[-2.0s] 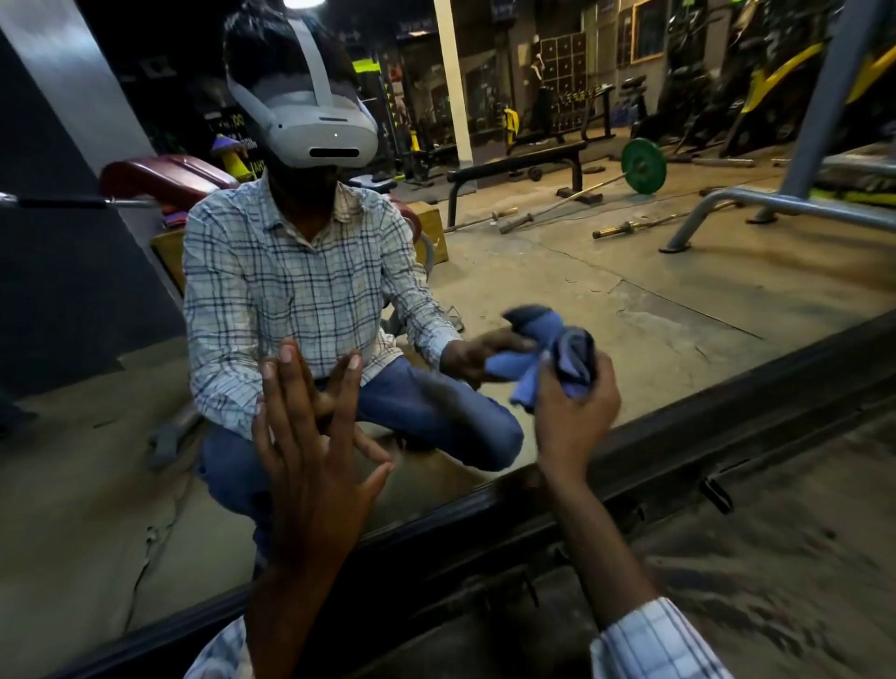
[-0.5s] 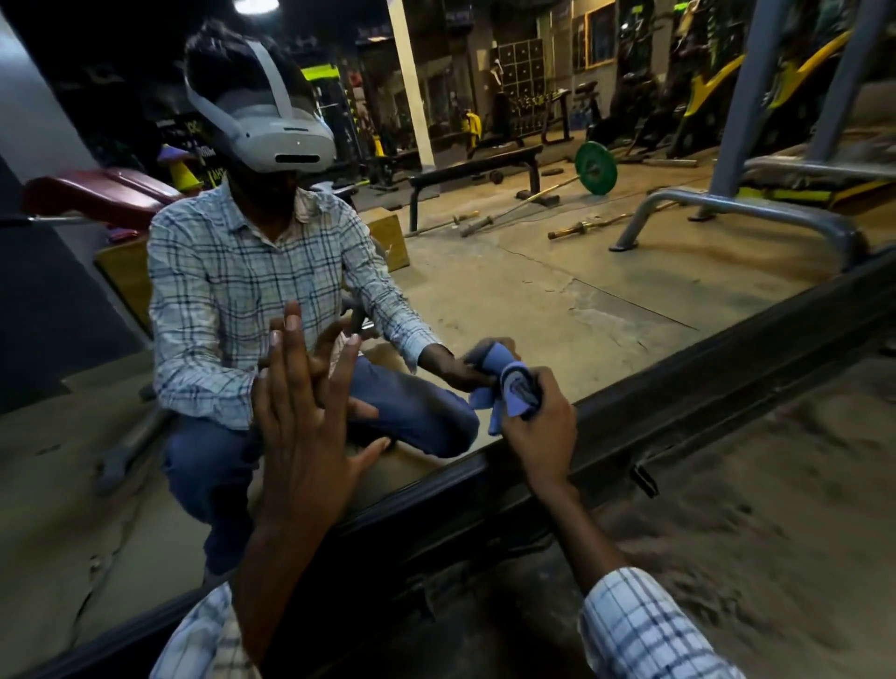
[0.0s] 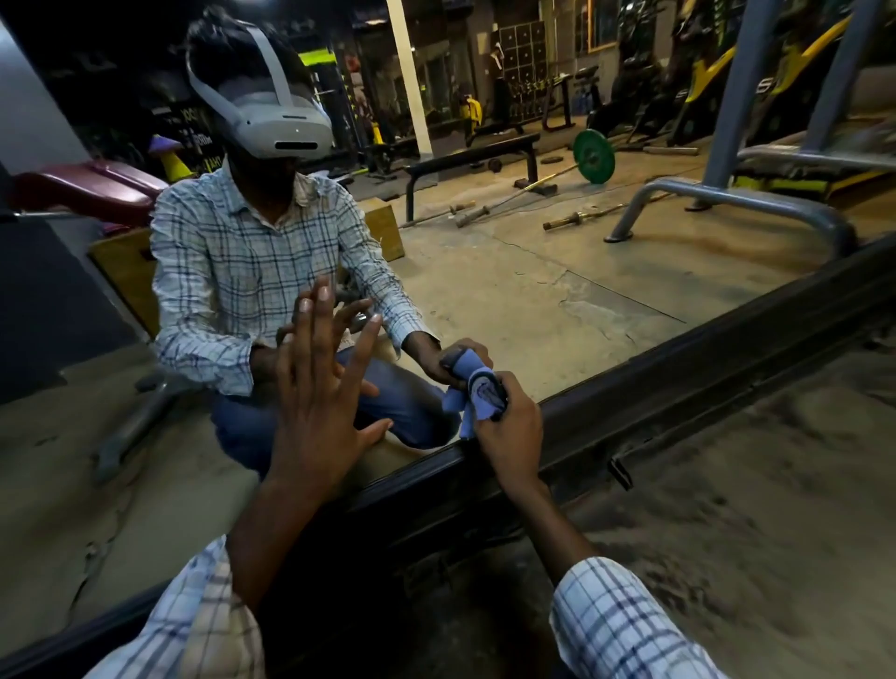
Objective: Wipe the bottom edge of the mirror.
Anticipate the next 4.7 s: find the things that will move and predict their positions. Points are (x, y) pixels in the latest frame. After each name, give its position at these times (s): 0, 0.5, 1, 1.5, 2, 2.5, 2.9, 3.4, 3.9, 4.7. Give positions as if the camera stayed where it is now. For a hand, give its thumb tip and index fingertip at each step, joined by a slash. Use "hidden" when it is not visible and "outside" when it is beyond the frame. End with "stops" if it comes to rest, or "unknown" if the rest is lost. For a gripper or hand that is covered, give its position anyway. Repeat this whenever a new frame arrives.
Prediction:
blue cleaning cloth: (483, 396) (487, 396) (507, 386) (512, 349) (586, 354) (541, 319) (546, 296) (523, 292) (560, 320) (585, 331)
left hand: (389, 419)/(362, 310) (425, 411)/(389, 317) (438, 388)/(391, 309) (434, 379)/(378, 307) (442, 378)/(381, 301) (428, 392)/(375, 302) (427, 392)/(371, 307) (517, 384)/(461, 298) (526, 389)/(472, 307) (571, 352)/(526, 298)
right hand: (477, 392)/(484, 387) (476, 392)/(483, 384) (500, 392)/(504, 384) (507, 356)/(512, 342) (585, 344)/(588, 338) (542, 325)/(540, 300) (546, 299)/(551, 275) (530, 294)/(521, 274) (565, 322)/(559, 305) (591, 339)/(585, 315)

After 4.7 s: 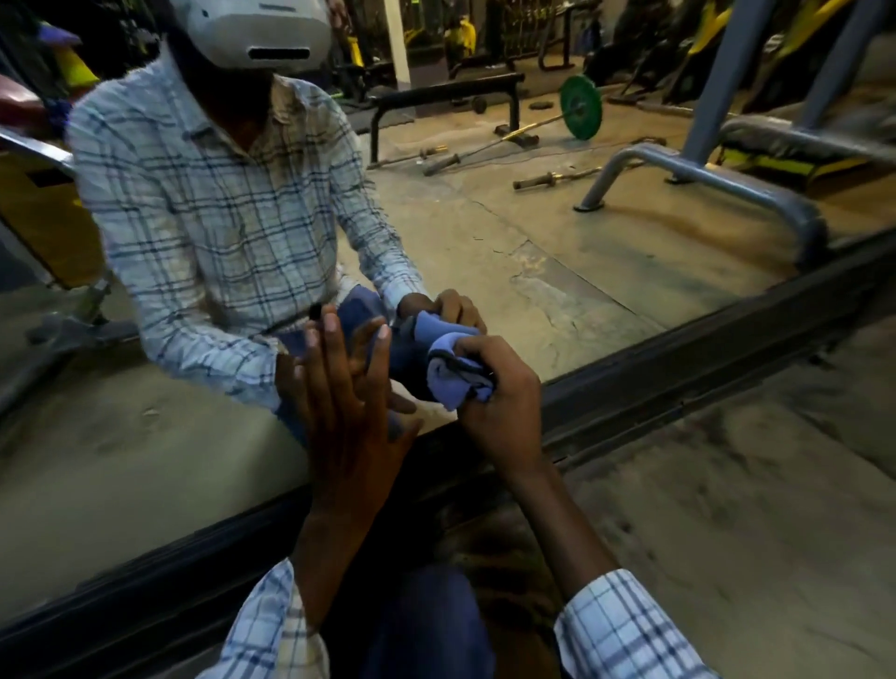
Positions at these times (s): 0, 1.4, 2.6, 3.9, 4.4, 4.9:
blue cleaning cloth: (456, 371) (500, 309) (531, 391) (666, 246) (660, 182) (661, 247)
left hand: (434, 398)/(370, 328) (420, 417)/(374, 321) (422, 417)/(365, 326) (516, 397)/(461, 301) (535, 376)/(491, 283) (581, 336)/(564, 235)
right hand: (466, 379)/(456, 352) (508, 321)/(493, 280) (520, 399)/(525, 368) (663, 255)/(672, 237) (654, 207)/(667, 171) (659, 264)/(669, 237)

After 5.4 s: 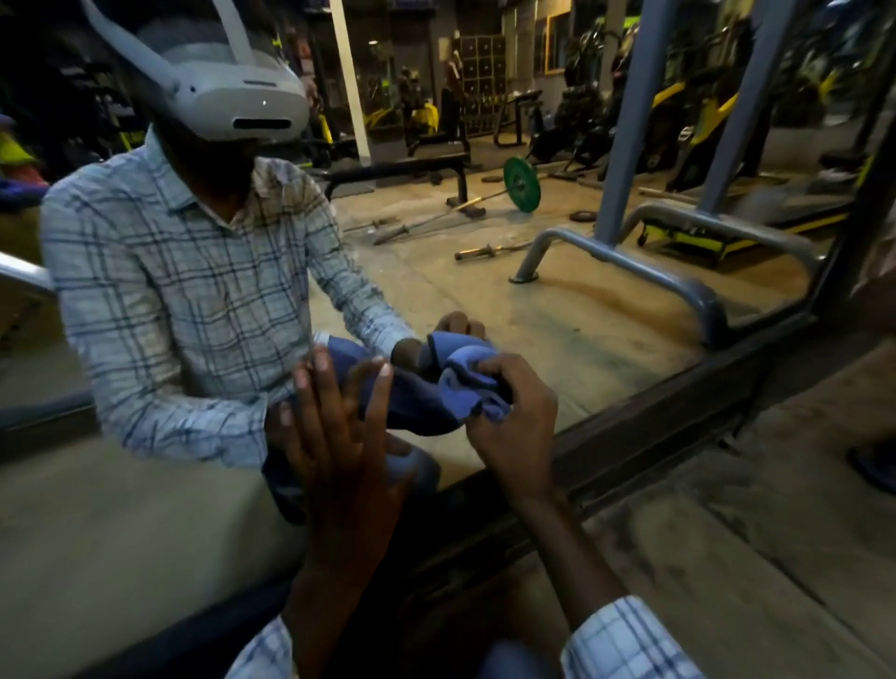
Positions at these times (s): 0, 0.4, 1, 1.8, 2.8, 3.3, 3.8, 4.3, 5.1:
blue cleaning cloth: (472, 381) (479, 387) (492, 353) (558, 297) (613, 408) (690, 279) (636, 237) (618, 324) (622, 340)
left hand: (414, 437)/(369, 370) (423, 436)/(374, 364) (416, 465)/(375, 360) (420, 463)/(376, 363) (489, 464)/(480, 377) (480, 467)/(480, 379) (480, 462)/(478, 377) (481, 452)/(479, 374) (549, 391)/(556, 316)
right hand: (477, 401)/(478, 378) (482, 395)/(484, 381) (502, 363)/(490, 331) (564, 314)/(570, 279) (602, 405)/(610, 392) (675, 280)/(698, 262) (621, 249)/(637, 228) (629, 337)/(625, 304) (625, 341)/(627, 326)

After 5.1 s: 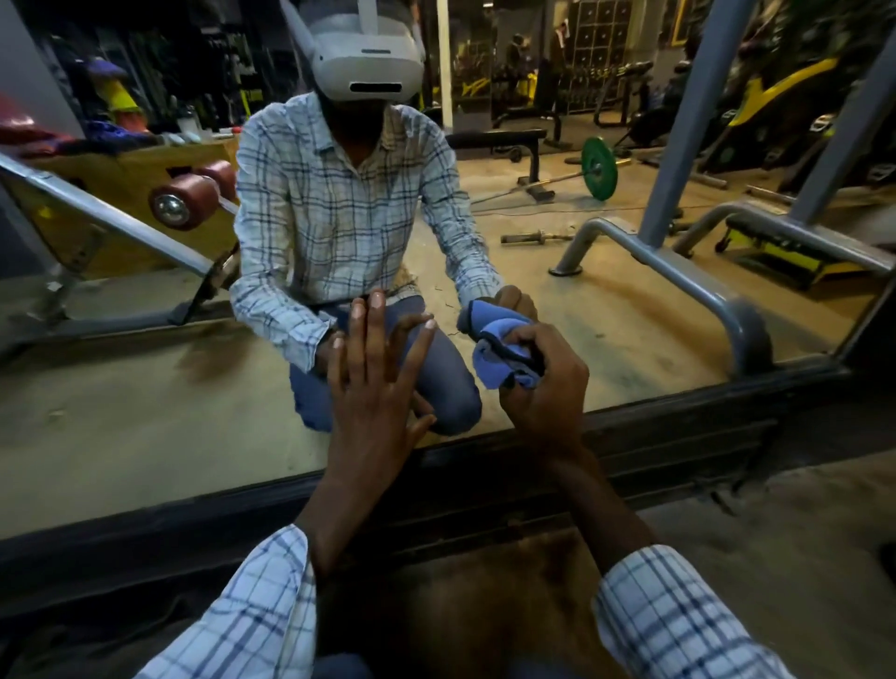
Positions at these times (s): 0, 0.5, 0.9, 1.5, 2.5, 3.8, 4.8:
blue cleaning cloth: (505, 356) (511, 360) (589, 291) (640, 287) (512, 430) (750, 277) (766, 250)
left hand: (420, 397)/(415, 315) (423, 388)/(422, 314) (430, 413)/(419, 319) (431, 404)/(418, 315) (433, 412)/(420, 326) (584, 392)/(598, 316) (590, 403)/(596, 318)
right hand: (511, 357)/(512, 340) (523, 374)/(516, 342) (586, 294)/(589, 266) (645, 299)/(653, 264) (514, 449)/(505, 417) (737, 290)/(767, 262) (763, 261)/(785, 221)

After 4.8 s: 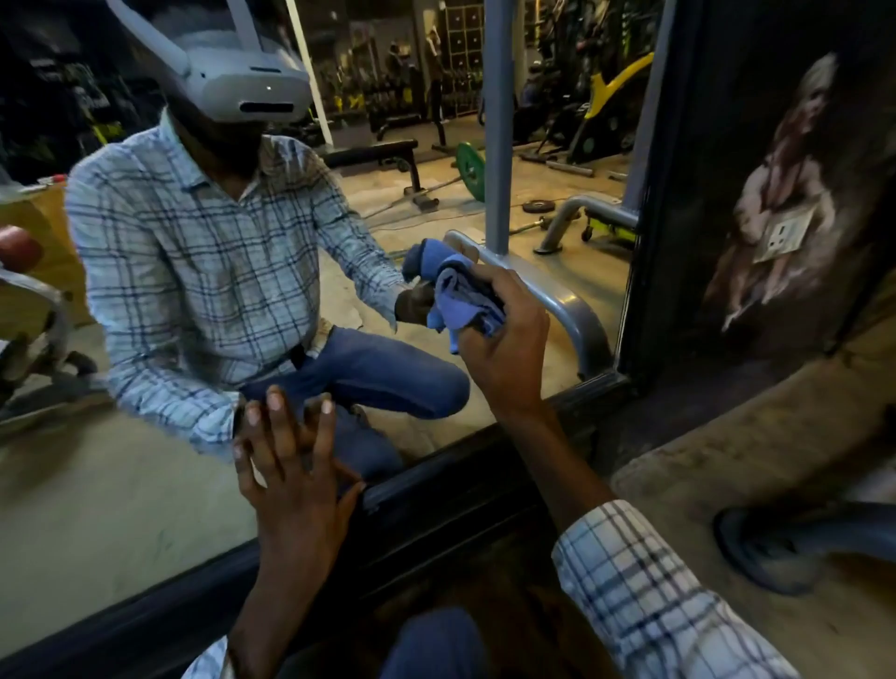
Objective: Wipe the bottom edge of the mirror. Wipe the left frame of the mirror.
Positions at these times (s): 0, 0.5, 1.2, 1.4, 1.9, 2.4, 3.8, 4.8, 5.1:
blue cleaning cloth: (465, 300) (467, 305) (504, 308) (456, 412) (427, 425) (580, 375) (618, 366) (541, 248) outside
left hand: (356, 481)/(312, 401) (361, 489)/(323, 399) (427, 410)/(397, 321) (435, 394)/(397, 323) (395, 429)/(375, 358) (411, 442)/(376, 356) (423, 443)/(426, 353) (451, 348)/(419, 211) outside
right hand: (468, 310)/(472, 269) (465, 309)/(470, 273) (507, 317)/(517, 286) (463, 428)/(453, 393) (429, 442)/(421, 402) (575, 372)/(586, 359) (613, 369)/(622, 361) (523, 239)/(532, 224) outside

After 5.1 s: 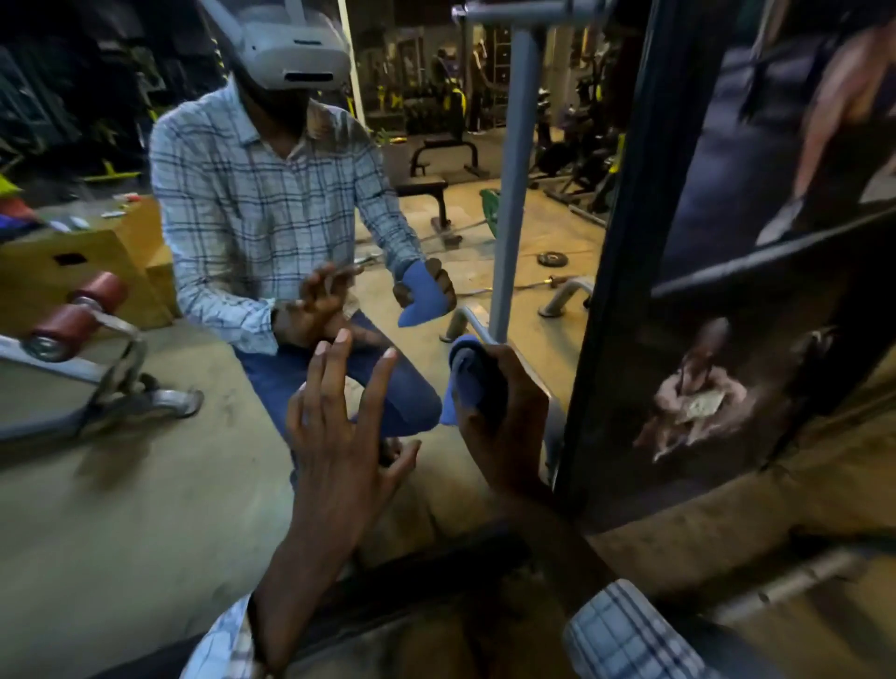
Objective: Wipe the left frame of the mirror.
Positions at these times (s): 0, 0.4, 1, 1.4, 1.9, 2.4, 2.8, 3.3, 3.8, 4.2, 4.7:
blue cleaning cloth: (473, 382) outside hidden hidden hidden hidden hidden hidden hidden hidden hidden
right hand: (456, 369)/(469, 357) outside unknown

